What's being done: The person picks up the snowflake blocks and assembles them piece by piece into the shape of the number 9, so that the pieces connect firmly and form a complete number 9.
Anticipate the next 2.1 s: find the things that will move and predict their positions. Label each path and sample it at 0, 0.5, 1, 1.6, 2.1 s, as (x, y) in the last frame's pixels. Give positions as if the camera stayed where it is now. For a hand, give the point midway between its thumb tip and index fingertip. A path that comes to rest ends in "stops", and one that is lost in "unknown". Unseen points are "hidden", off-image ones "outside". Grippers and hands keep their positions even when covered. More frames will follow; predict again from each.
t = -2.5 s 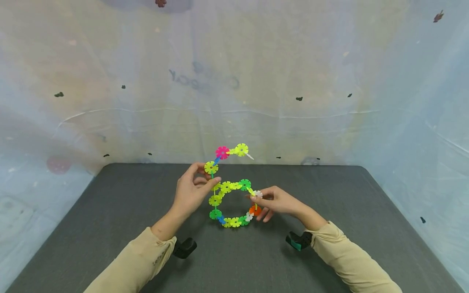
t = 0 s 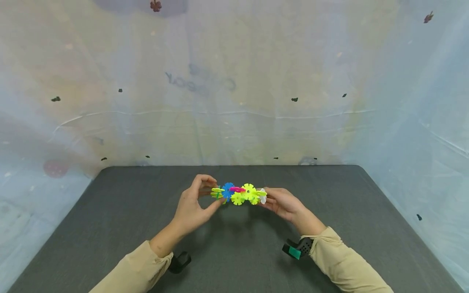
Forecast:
left hand: (217, 193) (216, 197) (214, 200) stops
right hand: (255, 191) (255, 186) (256, 184) stops

